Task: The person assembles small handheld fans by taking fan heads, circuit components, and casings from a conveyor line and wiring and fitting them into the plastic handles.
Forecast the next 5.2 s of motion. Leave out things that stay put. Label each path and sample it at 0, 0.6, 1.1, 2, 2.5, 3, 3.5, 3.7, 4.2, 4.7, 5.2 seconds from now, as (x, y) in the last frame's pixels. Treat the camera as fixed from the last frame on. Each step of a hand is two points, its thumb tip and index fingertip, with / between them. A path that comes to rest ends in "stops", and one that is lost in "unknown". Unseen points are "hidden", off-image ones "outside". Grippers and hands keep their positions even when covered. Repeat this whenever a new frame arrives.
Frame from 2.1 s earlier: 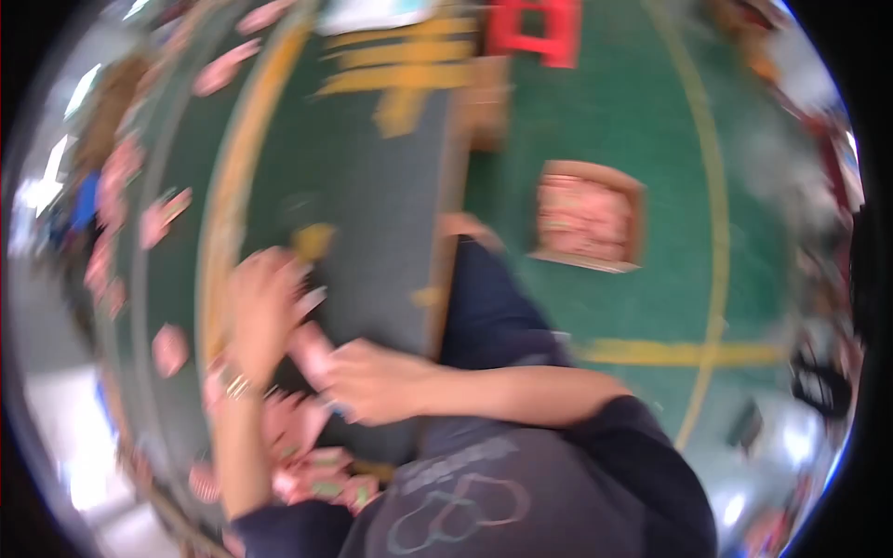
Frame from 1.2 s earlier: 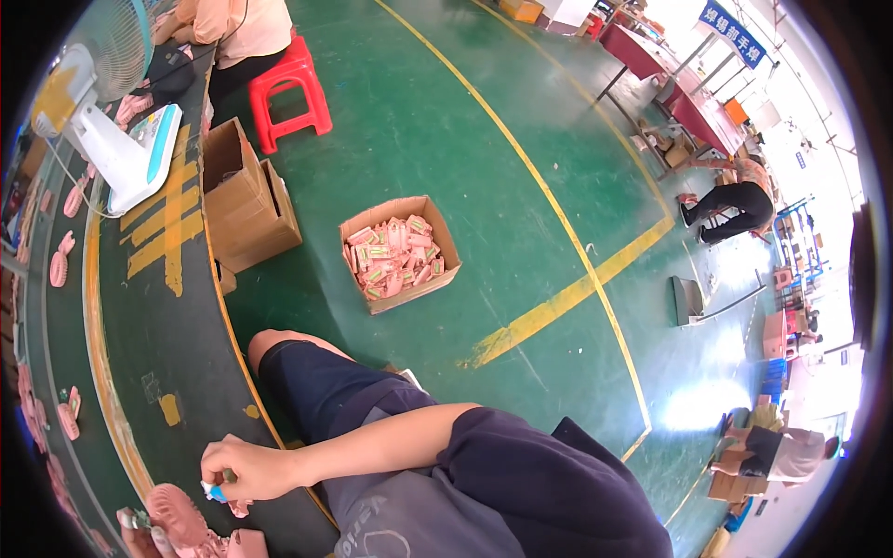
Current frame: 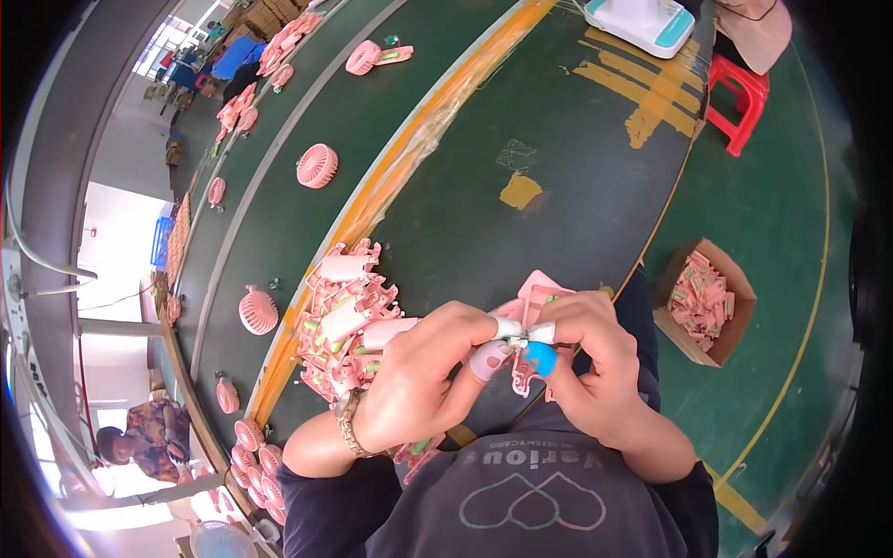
pink round fan head: (511, 315) (477, 369) outside stops
pink handle casing with battery: (539, 307) (528, 316) (475, 9) stops
pink round fan head: (317, 165) (317, 165) (317, 165) (406, 258) (434, 261) (520, 350) (516, 363) (515, 369) (518, 316) (526, 317) (499, 317)
pink handle casing with battery: hidden hidden (522, 264) (522, 209) (529, 214) (569, 318) (544, 325) (535, 323) (565, 385) (576, 296) (530, 327)
left hand: (495, 351)/(503, 331) (465, 360)/(470, 343) (419, 96)/(412, 86) (487, 236)/(484, 212) (398, 259)/(391, 231) (508, 332)/(523, 305) (519, 356)/(526, 331) (495, 355)/(516, 331) (504, 354)/(522, 327) (512, 344)/(514, 322) (506, 356)/(494, 346)
right hand: (541, 356)/(542, 343) (506, 347)/(509, 341) (560, 323)/(561, 278) (534, 252)/(519, 234) (522, 247)/(518, 236) (572, 327)/(567, 307) (557, 349)/(566, 336) (551, 349)/(560, 336) (549, 363)/(548, 343) (551, 348)/(567, 340) (560, 340)/(550, 341)

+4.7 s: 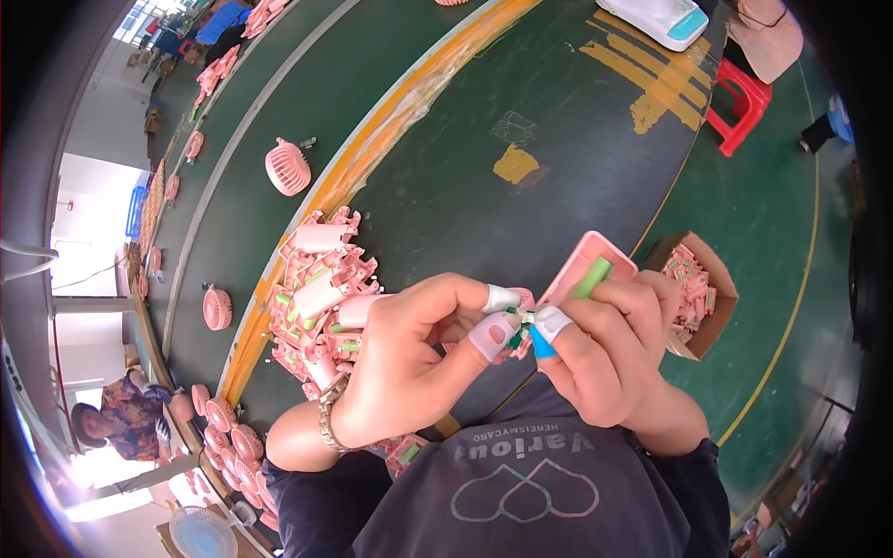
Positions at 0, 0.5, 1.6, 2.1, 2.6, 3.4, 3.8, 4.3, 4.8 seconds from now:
pink round fan head: (518, 300) (487, 299) (233, 187) stops
pink handle casing with battery: (583, 282) (528, 314) (252, 159) stops
pink round fan head: (287, 167) (287, 167) (341, 148) (208, 230) (336, 316) (485, 282) (514, 303) (544, 326) (578, 331)
pink handle casing with battery: hidden hidden hidden (408, 219) (519, 239) (494, 305) (509, 324) (518, 330) (528, 336)
left hand: (501, 329)/(504, 304) (494, 343)/(481, 332) (342, 111)/(340, 110) (177, 216)/(158, 195) (323, 326)/(284, 272) (478, 259)/(495, 234) (485, 284)/(488, 269) (513, 275)/(521, 251) (507, 259)/(506, 243)
right hand: (543, 336)/(563, 329) (552, 327)/(544, 328) (383, 247)/(362, 219) (429, 229)/(418, 220) (544, 228)/(535, 213) (506, 281)/(503, 274) (517, 299)/(509, 298) (525, 281)/(518, 278) (547, 289)/(555, 292)

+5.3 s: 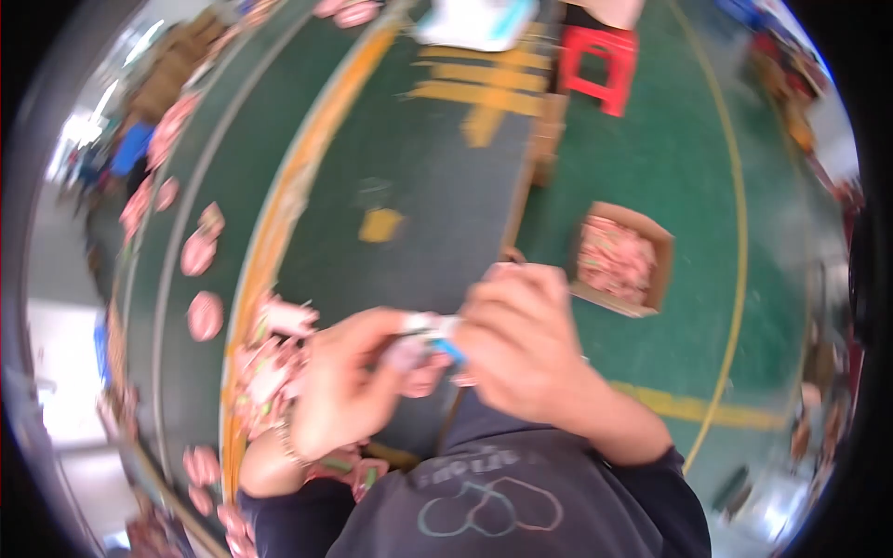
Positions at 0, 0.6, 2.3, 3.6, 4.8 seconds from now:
pink round fan head: (421, 371) (355, 387) hidden hidden hidden
pink handle casing with battery: (481, 328) (398, 362) hidden hidden hidden
pink round fan head: (205, 315) (205, 315) hidden (304, 324) hidden
pink handle casing with battery: (289, 317) (289, 317) (332, 304) (349, 303) (342, 363)
left hand: (414, 345)/(426, 328) (359, 376)/(356, 365) unknown
right hand: (456, 363)/(465, 337) (397, 357)/(391, 357) (348, 344)/(344, 333) (366, 296)/(364, 291) (360, 362)/(359, 356)

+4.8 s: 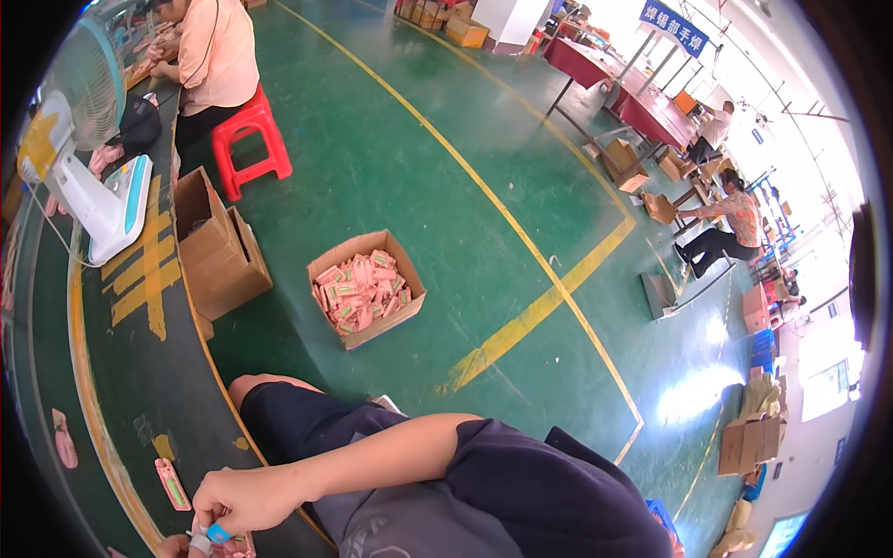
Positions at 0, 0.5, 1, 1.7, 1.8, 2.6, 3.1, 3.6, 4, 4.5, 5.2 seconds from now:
pink round fan head: hidden (255, 517) (238, 528) (207, 538) (208, 537) (52, 426) stops
pink handle casing with battery: (234, 541) (265, 445) (252, 451) (241, 484) (238, 484) (59, 394) stops
pink round fan head: hidden outside outside outside outside outside outside (204, 527) (153, 536) (177, 549) (193, 542)
pink handle casing with battery: (173, 484) (173, 484) (173, 484) (173, 484) (173, 484) (182, 472) (200, 473) (247, 502) (230, 517) (220, 541) (215, 532)
left hand: (205, 545)/(197, 539) (226, 517)/(209, 496) (216, 529)/(201, 519) (218, 554)/(204, 553) (220, 555)/(207, 553) (141, 536)/(125, 538) (206, 525)/(174, 502) (171, 503)/(166, 510) (187, 545)/(153, 528) outside/(181, 549) (216, 554)/(193, 545)
right hand: (221, 534)/(221, 530) (253, 495)/(231, 488) (236, 499)/(219, 501) (217, 523)/(207, 526) (218, 525)/(208, 528) (203, 471)/(169, 458) (206, 462)/(199, 462) (269, 490)/(257, 499) (212, 504)/(206, 507) (217, 536)/(203, 538) (221, 527)/(203, 533)

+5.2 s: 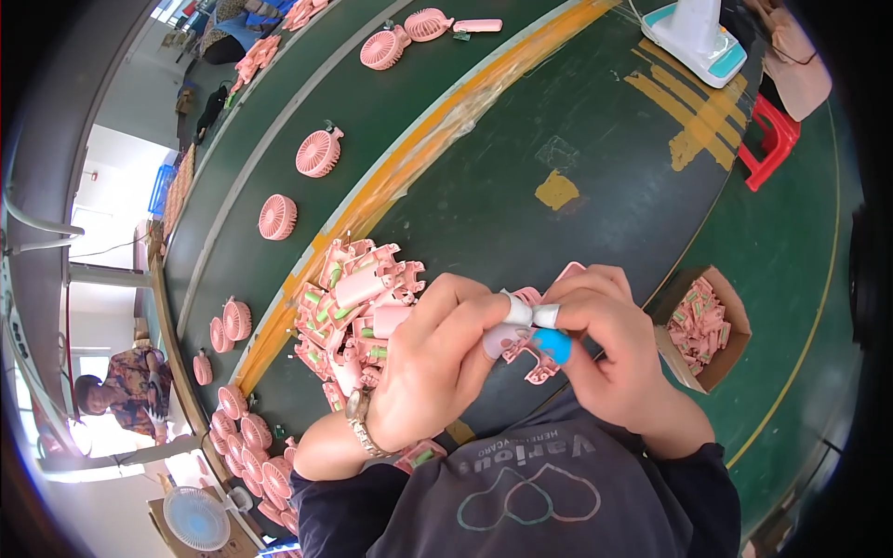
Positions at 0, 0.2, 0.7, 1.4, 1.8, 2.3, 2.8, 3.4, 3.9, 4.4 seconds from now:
pink round fan head: (522, 306) (515, 347) (501, 320) (395, 201) (393, 48) stops
pink handle casing with battery: (550, 335) (566, 332) (579, 296) (412, 134) (429, 33) stops
pink round fan head: (318, 152) (318, 152) (318, 152) (318, 152) (345, 104) (351, 166) (460, 291) (471, 363) (424, 356) (428, 357)
pink handle casing with battery: hidden hidden hidden hidden hidden (471, 245) (602, 275) (578, 325) (564, 386) (574, 360)
left hand: (505, 333)/(515, 304) (503, 340)/(520, 303) (496, 350)/(499, 326) (373, 128)/(371, 119) (383, 131)/(348, 113) (428, 196)/(385, 143) (545, 280)/(541, 237) (477, 322)/(470, 296) (478, 377)/(477, 350) (487, 385)/(474, 356)
right hand: (557, 338)/(552, 325) (564, 336)/(565, 321) (553, 345)/(555, 335) (468, 128)/(477, 107) (404, 318)/(381, 283) (480, 250)/(462, 233) (621, 298)/(622, 270) (579, 325)/(568, 313) (530, 377)/(520, 368) (523, 362)/(515, 356)

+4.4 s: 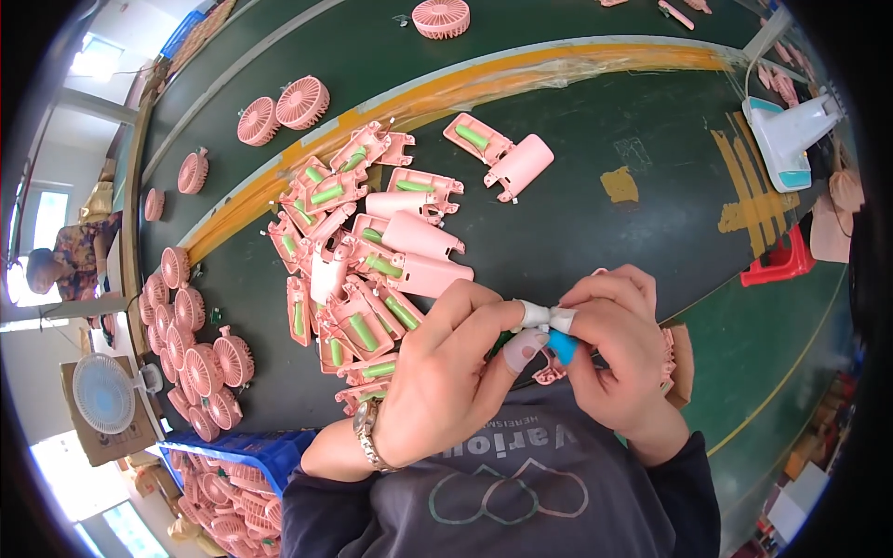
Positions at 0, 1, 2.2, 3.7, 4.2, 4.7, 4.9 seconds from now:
pink round fan head: (505, 291) (513, 295) outside stops
pink handle casing with battery: (565, 349) (546, 369) outside stops
pink round fan head: (441, 17) (441, 17) (496, 9) (574, 305) (539, 290) (522, 297) (528, 281)
pink handle casing with battery: (519, 167) (519, 167) (520, 163) (567, 366) (550, 369) (554, 381) (553, 337)
left hand: (517, 346)/(520, 309) (514, 356)/(513, 341) (459, 17)/(456, 9) (534, 332)/(545, 298) (515, 340)/(531, 317) (504, 349)/(514, 333) (509, 302)/(513, 287)
right hand: (563, 335)/(565, 325) (549, 346)/(552, 335) (529, 191)/(539, 159) (573, 341)/(575, 330) (561, 338)/(566, 329) (541, 341)/(552, 331) (542, 295)/(559, 291)

